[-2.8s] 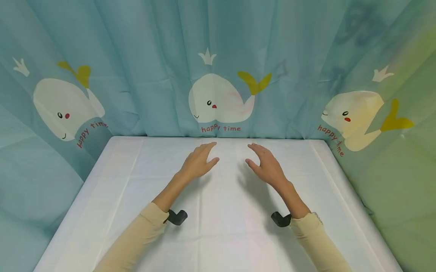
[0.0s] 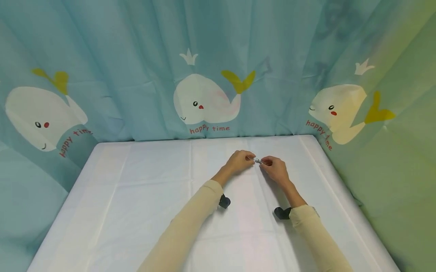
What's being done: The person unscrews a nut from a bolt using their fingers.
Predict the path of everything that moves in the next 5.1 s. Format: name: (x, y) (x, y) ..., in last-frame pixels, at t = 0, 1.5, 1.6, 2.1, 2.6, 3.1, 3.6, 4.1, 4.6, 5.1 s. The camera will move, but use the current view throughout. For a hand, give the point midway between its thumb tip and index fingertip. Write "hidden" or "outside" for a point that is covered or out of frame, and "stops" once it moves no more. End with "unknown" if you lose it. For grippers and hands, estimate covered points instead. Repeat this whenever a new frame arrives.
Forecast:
silver metal bolt: (258, 161) (259, 161) (259, 161) (258, 160) (253, 154) (245, 151) (235, 148) (227, 148) (223, 150) (222, 150)
small metal nut: (258, 160) (259, 161) (259, 161) (258, 160) (253, 154) (244, 151) (234, 148) (227, 148) (224, 150) (224, 150)
left hand: (255, 159) (258, 162) (258, 162) (257, 160) (252, 155) (244, 152) (233, 150) (225, 149) stops
right hand: (262, 163) (261, 162) (261, 162) (261, 161) (256, 155) (248, 151) (238, 149) (230, 147) (224, 150) (224, 151)

